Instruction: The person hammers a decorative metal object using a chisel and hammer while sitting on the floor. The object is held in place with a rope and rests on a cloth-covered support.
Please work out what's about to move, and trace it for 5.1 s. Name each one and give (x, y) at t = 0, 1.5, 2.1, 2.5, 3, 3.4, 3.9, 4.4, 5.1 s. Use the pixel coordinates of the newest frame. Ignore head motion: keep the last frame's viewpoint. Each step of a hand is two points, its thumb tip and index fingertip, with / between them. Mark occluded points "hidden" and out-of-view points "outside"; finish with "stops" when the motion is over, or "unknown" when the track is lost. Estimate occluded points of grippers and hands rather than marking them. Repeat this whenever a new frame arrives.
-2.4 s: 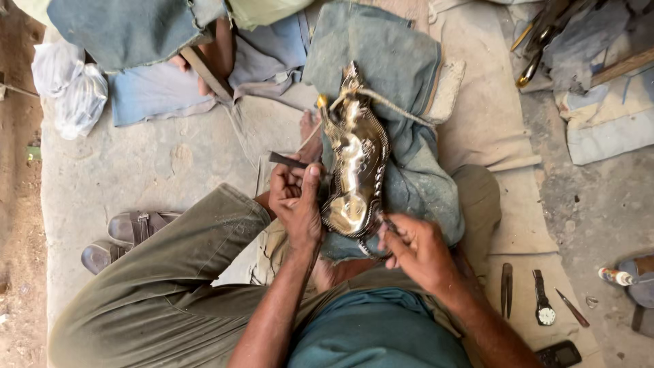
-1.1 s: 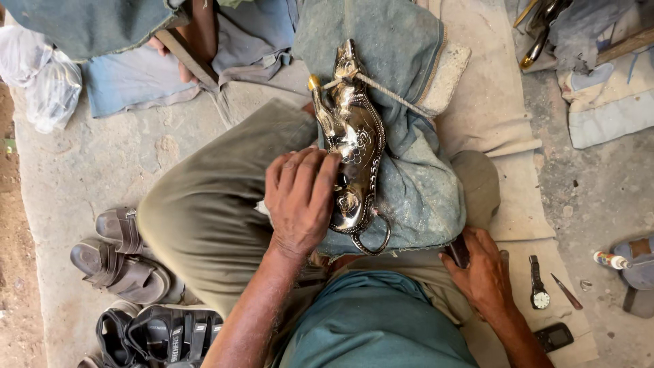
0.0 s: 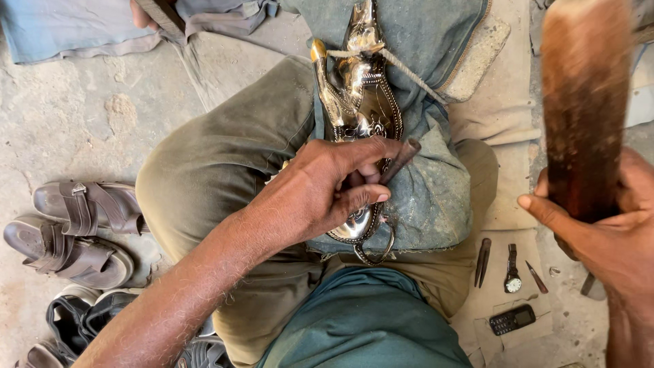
dark metal chisel: (395, 166) (365, 164) (409, 179) (403, 226) (370, 243) (374, 214) (359, 188) (334, 180) (387, 185)
wooden mallet stick: (585, 118) (621, 43) (550, 162) (625, 267) (511, 291) (604, 220) (508, 151) (516, 59) (631, 221)
left hand: (391, 194)/(410, 144) (374, 196)/(363, 148) (403, 202)/(416, 165) (385, 241)/(426, 210) (357, 259)/(399, 236) (358, 238)/(385, 196) (357, 215)/(363, 171) (345, 204)/(330, 181) (379, 209)/(389, 169)
right hand: (528, 195)/(547, 176) (546, 120)/(534, 82) (540, 229)/(558, 207) (525, 296)/(539, 278) (514, 323)/(534, 316) (525, 282)/(548, 258) (537, 209)/(536, 160) (513, 130)/(488, 84) (553, 178)/(556, 134)

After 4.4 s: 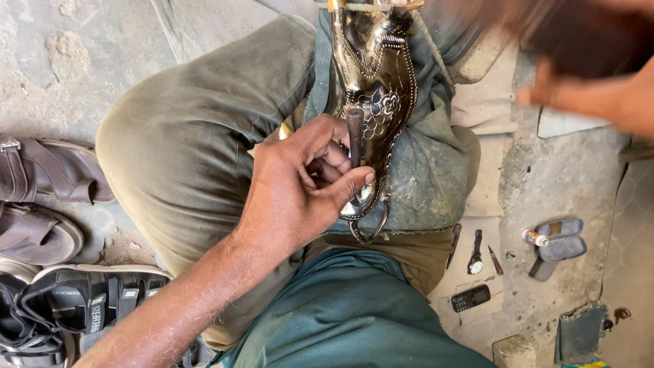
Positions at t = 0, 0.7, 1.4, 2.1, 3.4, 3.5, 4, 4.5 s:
dark metal chisel: (356, 146) (419, 156) (422, 177) (407, 197) (432, 237) (431, 238) (341, 96) (416, 128)
wooden mallet stick: (557, 31) (644, 207) (529, 176) (552, 225) (484, 263) (563, 314) (524, 232) (618, 178)
left hand: (365, 175)/(352, 148) (407, 182)/(424, 138) (406, 201)/(427, 159) (380, 217)/(418, 181) (412, 245)/(463, 235) (410, 245)/(464, 238) (367, 126)/(354, 89) (432, 142)/(407, 131)
right hand: (538, 109)/(521, 56) (568, 161)/(582, 116) (553, 228)/(553, 195) (544, 251)/(550, 237) (465, 262)/(483, 260) (479, 267)/(501, 266) (498, 226)/(507, 221) (579, 180)/(602, 152)

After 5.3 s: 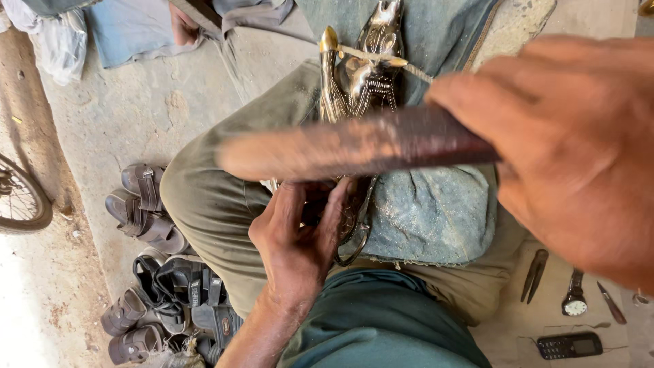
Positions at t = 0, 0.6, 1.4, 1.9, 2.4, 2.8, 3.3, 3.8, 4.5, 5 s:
dark metal chisel: (333, 169) (353, 151) (397, 160) (395, 176) (295, 169) (235, 202) (229, 160) (261, 173) (323, 197) (410, 196)
wooden mallet stick: (373, 143) (522, 62) (493, 172) (594, 245) (557, 287) (546, 274) (473, 254) (406, 243) (502, 269) (547, 248)
engraved brass animal figurine: (360, 107) (360, 107) (360, 107) (360, 107) (360, 107) (360, 107) (301, 169) (320, 178) (336, 145) (336, 145)
left hand: (341, 188)/(321, 171) (360, 174)/(352, 137) (364, 169)/(403, 156) (374, 194)/(408, 165) (296, 207)/(295, 152) (255, 221)/(237, 199) (245, 159)/(223, 140) (267, 179)/(261, 156) (327, 220)/(323, 199) (388, 205)/(417, 184)
right hand: (496, 143)/(444, 99) (517, 124)/(500, 84) (517, 223)/(519, 186) (527, 255)/(562, 234) (555, 266)/(580, 253) (483, 298)/(512, 278) (410, 299)/(436, 271) (372, 297)/(390, 266) (447, 309)/(471, 282) (482, 284)/(502, 261)

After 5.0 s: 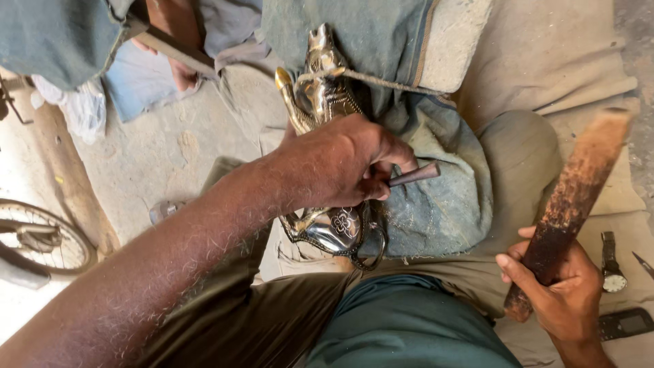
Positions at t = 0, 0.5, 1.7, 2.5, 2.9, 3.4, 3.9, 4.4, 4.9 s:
dark metal chisel: (407, 178) (414, 131) (389, 192) (377, 179) (378, 167) (326, 168) (330, 165) (353, 146) (371, 143)
wooden mallet stick: (567, 210) (586, 203) (485, 246) (507, 200) (550, 152) (537, 90) (513, 55) (515, 52) (496, 108)
left hand: (388, 190)/(412, 165) (384, 155)/(400, 135) (372, 212)/(415, 187) (373, 183)/(410, 164) (364, 184)/(387, 151) (348, 183)/(318, 178) (351, 182)/(330, 168) (359, 178)/(346, 147) (366, 174)/(369, 145)
right hand: (506, 258)/(523, 232) (517, 251)/(541, 226) (462, 282)/(478, 266) (492, 257)/(504, 229) (500, 241)/(505, 214) (542, 180)/(556, 155) (546, 119)/(515, 105) (533, 130)/(512, 94) (550, 187)/(532, 164)

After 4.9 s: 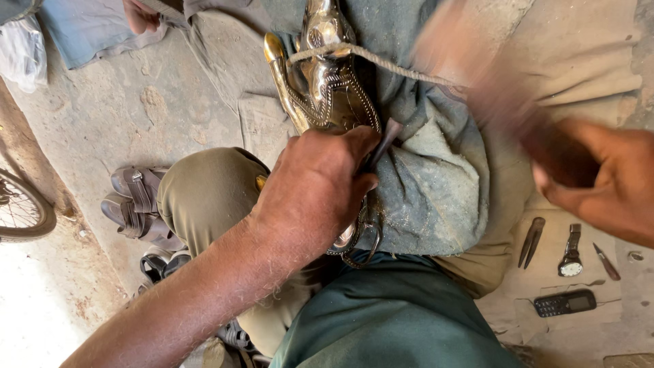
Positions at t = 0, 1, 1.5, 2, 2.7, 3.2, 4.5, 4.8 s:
dark metal chisel: (380, 148) (397, 204) (406, 208) (407, 220) (403, 194) (343, 168) (394, 159) (400, 167)
wooden mallet stick: (506, 107) (503, 228) (514, 256) (509, 275) (504, 221) (618, 142) (485, 159) (485, 180)
left hand: (373, 183)/(378, 150) (376, 211)/(407, 200) (393, 220)/(429, 198) (383, 233)/(441, 218) (398, 209)/(433, 180) (356, 196)/(331, 176) (389, 193)/(397, 157) (385, 192)/(400, 167)
right hand: (546, 196)/(532, 171) (471, 284)/(485, 264) (474, 282)/(490, 270) (468, 280)/(485, 274) (470, 281)/(478, 264) (542, 215)/(557, 197) (528, 212)/(519, 185) (515, 233)/(517, 214)

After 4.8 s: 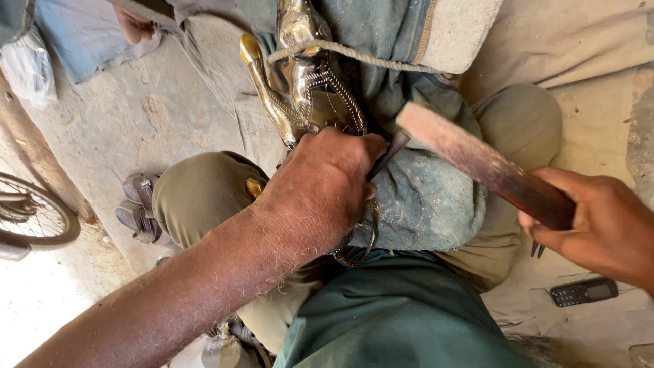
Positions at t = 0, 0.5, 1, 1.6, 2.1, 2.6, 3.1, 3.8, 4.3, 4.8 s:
dark metal chisel: (385, 157) (397, 174) (332, 168) (298, 192) (306, 200) (311, 199) (329, 197) (330, 181) (331, 188) (326, 230)
wooden mallet stick: (485, 166) (497, 186) (597, 163) (391, 83) (297, 71) outside (494, 75) (492, 112) (461, 80) (441, 136)
left hand: (371, 185)/(386, 158) (374, 195)/(398, 170) (349, 194)/(330, 161) (330, 207)/(306, 208) (333, 213)/(312, 213) (339, 215)/(303, 179) (352, 211)/(325, 180) (349, 211)/(329, 167) (349, 216)/(327, 194) (347, 232)/(325, 227)
right hand: (520, 219)/(521, 200) (513, 255)/(512, 222) (526, 231)/(540, 207) (574, 123)/(540, 67) (573, 149)/(512, 100) (630, 74)/(632, 87) (558, 163)/(543, 91) (589, 157)/(557, 99) (554, 158)/(510, 101) (550, 210)/(511, 148)

